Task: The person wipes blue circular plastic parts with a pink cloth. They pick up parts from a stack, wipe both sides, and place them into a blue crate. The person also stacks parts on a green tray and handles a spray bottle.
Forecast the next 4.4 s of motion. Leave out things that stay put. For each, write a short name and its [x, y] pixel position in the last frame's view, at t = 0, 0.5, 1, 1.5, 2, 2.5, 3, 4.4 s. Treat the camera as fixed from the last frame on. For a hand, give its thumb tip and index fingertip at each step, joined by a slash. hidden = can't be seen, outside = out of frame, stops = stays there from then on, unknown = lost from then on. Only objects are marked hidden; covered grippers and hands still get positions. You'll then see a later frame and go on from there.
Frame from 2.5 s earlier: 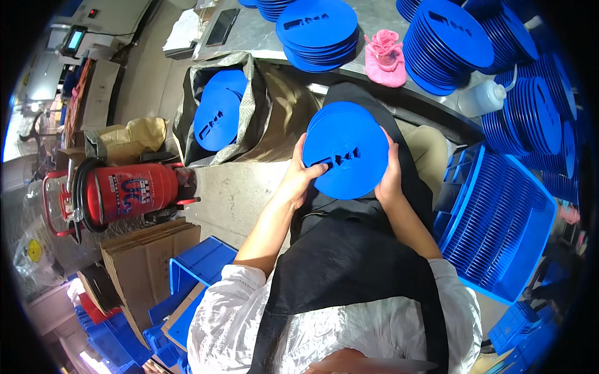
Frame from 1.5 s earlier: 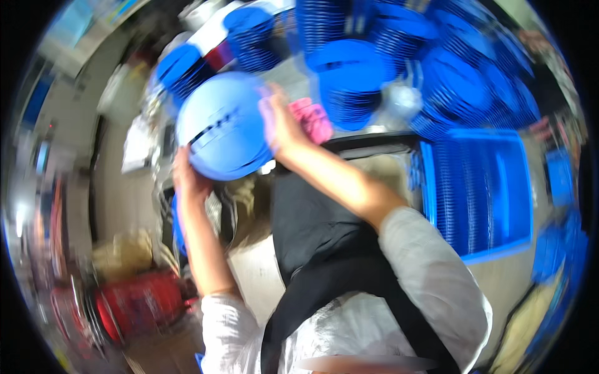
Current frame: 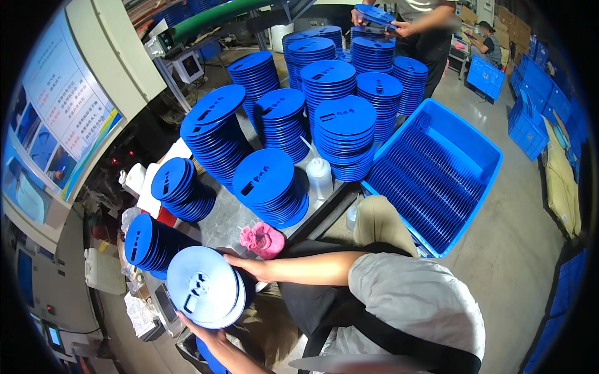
stack of blue plastic discs: [208, 287] [318, 288] [387, 216] [458, 122] [442, 126] [428, 136] stops
left hand: [176, 312]/[187, 296] [280, 312]/[292, 294] [348, 217]/[355, 213] [432, 117]/[448, 125] [416, 131]/[434, 140] [408, 139]/[420, 153] [401, 175]/[408, 178] [348, 250]/[345, 236]
right hand: [224, 257]/[215, 255] [351, 263]/[334, 249] [431, 203]/[417, 186] [473, 102]/[474, 113] [441, 105]/[447, 115] [457, 101]/[459, 108] [455, 141]/[456, 147] [426, 152]/[427, 143]

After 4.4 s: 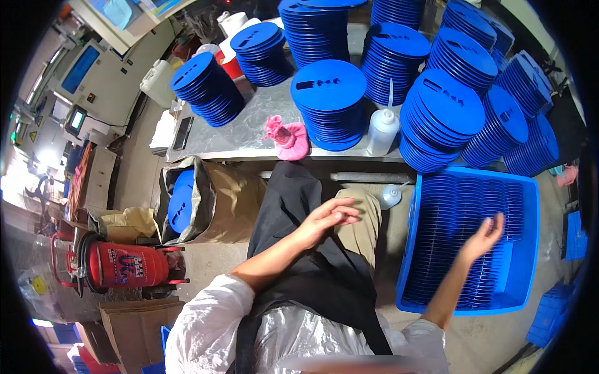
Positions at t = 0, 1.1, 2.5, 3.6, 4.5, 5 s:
stack of blue plastic discs: [328, 95] [331, 97] [276, 193] [269, 193] [276, 197] [279, 202]
pink cloth: [287, 139] [370, 71] [323, 170] [326, 164] [313, 195] [291, 163]
left hand: [341, 213]/[354, 200] [302, 80]/[299, 79] [253, 212]/[241, 196] [251, 216]/[239, 198] [252, 215]/[245, 196] [259, 219]/[246, 198]
right hand: [490, 219]/[499, 213] [382, 65]/[375, 67] [315, 178]/[326, 156] [320, 163]/[320, 149] [300, 206]/[303, 185] [285, 174]/[292, 161]

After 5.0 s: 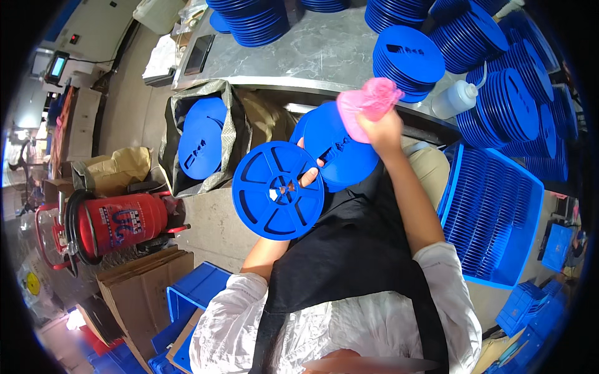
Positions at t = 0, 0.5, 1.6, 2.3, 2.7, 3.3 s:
stack of blue plastic discs: [337, 147] [332, 140] [328, 141] stops
pink cloth: [366, 107] [393, 128] [341, 154] [360, 163] [373, 139] [347, 172]
left hand: [318, 165]/[298, 138] [309, 160]/[296, 136] [311, 163]/[305, 148] [311, 167]/[309, 153] [303, 156]/[300, 143] [305, 155]/[305, 146]
right hand: [357, 118]/[365, 104] [384, 131]/[392, 113] [338, 158]/[346, 146] [361, 166]/[361, 156] [361, 151]/[363, 136] [342, 171]/[345, 142]

